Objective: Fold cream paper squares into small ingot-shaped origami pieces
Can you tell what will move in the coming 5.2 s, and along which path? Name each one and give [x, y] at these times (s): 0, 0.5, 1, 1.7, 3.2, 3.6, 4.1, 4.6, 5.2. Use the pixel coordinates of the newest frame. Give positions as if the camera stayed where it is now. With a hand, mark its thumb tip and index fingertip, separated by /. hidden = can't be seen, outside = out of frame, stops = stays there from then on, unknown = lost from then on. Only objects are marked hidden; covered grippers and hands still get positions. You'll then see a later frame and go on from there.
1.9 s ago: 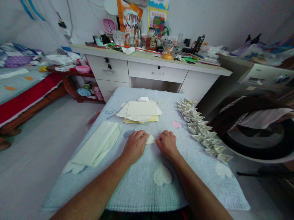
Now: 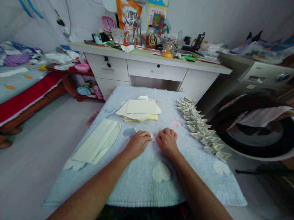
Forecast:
left hand: [150, 141]/[154, 141] [149, 140]/[151, 141] [147, 140]/[146, 138] [145, 140]/[143, 138] [147, 142]/[150, 142] [149, 143]/[149, 143] [150, 144]/[153, 137] [151, 139]/[154, 136] [150, 138]/[154, 134]

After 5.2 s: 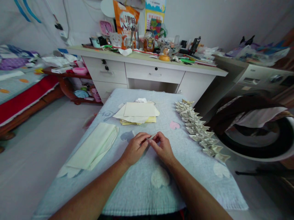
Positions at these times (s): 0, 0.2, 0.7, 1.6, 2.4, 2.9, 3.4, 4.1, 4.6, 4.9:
small folded cream paper: [151, 139] [153, 138] [150, 139] [147, 139] [148, 144] [149, 145] [150, 146] [151, 144] stops
left hand: [149, 141]/[152, 137] [149, 142]/[153, 138] [146, 141]/[149, 134] [148, 141]/[146, 131] [151, 146]/[148, 142] [151, 148]/[149, 143] [150, 143]/[148, 139] [148, 145]/[153, 143] stops
right hand: [150, 141]/[153, 141] [151, 140]/[153, 141] [153, 141]/[155, 137] [153, 142]/[151, 135] [150, 142]/[151, 144] [152, 140]/[152, 144] [152, 139]/[152, 143] [156, 142]/[154, 143] [158, 143]/[153, 141] [158, 147]/[152, 141]

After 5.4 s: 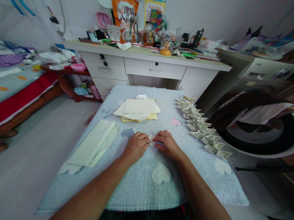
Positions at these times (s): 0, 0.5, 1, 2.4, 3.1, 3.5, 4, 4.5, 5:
left hand: [149, 144]/[151, 144] [150, 143]/[151, 144] [151, 142]/[151, 144] [148, 140]/[147, 141] [147, 139]/[147, 141] [146, 138]/[146, 140] [147, 138]/[145, 141] [143, 138]/[143, 140] [151, 143]/[154, 141]
right hand: [156, 145]/[152, 142] [155, 145]/[152, 142] [154, 142]/[151, 143] [156, 140]/[156, 141] [156, 139]/[157, 140] stops

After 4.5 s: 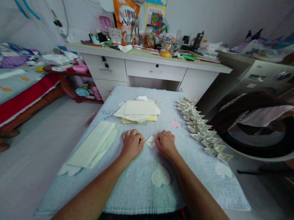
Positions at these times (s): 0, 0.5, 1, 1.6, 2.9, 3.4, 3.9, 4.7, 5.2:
left hand: [143, 140]/[142, 142] [150, 145]/[154, 143] [151, 146]/[152, 144] [151, 146]/[153, 145] [151, 142]/[152, 142] [150, 141]/[151, 139] [151, 140]/[150, 140] [151, 139]/[150, 138] [152, 141]/[150, 142]
right hand: [156, 139]/[157, 141] [156, 140]/[158, 141] [158, 139]/[159, 139] [156, 139]/[158, 137] [154, 142]/[155, 139] [152, 141]/[153, 137] [152, 139]/[154, 144] [150, 143]/[153, 146] [153, 139]/[155, 145]

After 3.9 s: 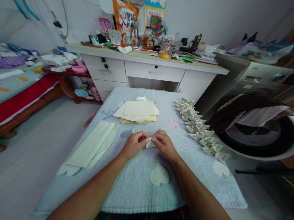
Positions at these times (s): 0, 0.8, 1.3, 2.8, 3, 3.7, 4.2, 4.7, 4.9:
small folded cream paper: [151, 143] [152, 139] [152, 144] [151, 138] [151, 137] [152, 139] [151, 144] stops
left hand: [150, 140]/[149, 140] [150, 139]/[149, 138] [151, 140]/[149, 142] [149, 139]/[146, 138] [148, 138]/[146, 138] [148, 142]/[150, 136] [146, 145]/[150, 145] [148, 146]/[150, 147] [148, 144]/[147, 146]
right hand: [151, 138]/[153, 143] [148, 143]/[151, 145] [152, 138]/[153, 145] [150, 141]/[153, 143] [149, 142]/[152, 144] [154, 141]/[153, 142] [157, 145]/[152, 143] [155, 145]/[153, 145] [154, 144]/[153, 144]

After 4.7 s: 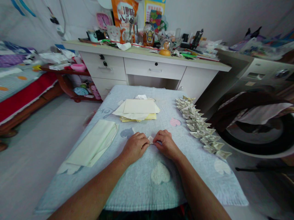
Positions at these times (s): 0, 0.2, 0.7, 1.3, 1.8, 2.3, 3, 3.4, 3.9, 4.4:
left hand: [149, 144]/[150, 146] [148, 142]/[148, 144] [147, 140]/[147, 143] [147, 140]/[146, 143] [147, 141]/[145, 143] [147, 141]/[145, 142] [146, 140]/[146, 139] [147, 141]/[153, 137] [147, 141]/[153, 137] [147, 141]/[152, 134]
right hand: [155, 143]/[153, 144] [154, 142]/[154, 143] [154, 139]/[155, 141] [154, 139]/[156, 140] [154, 139]/[156, 141] [151, 140]/[156, 140] [150, 140]/[156, 139] [151, 140]/[156, 140] [157, 139]/[158, 139] [153, 143]/[155, 140]

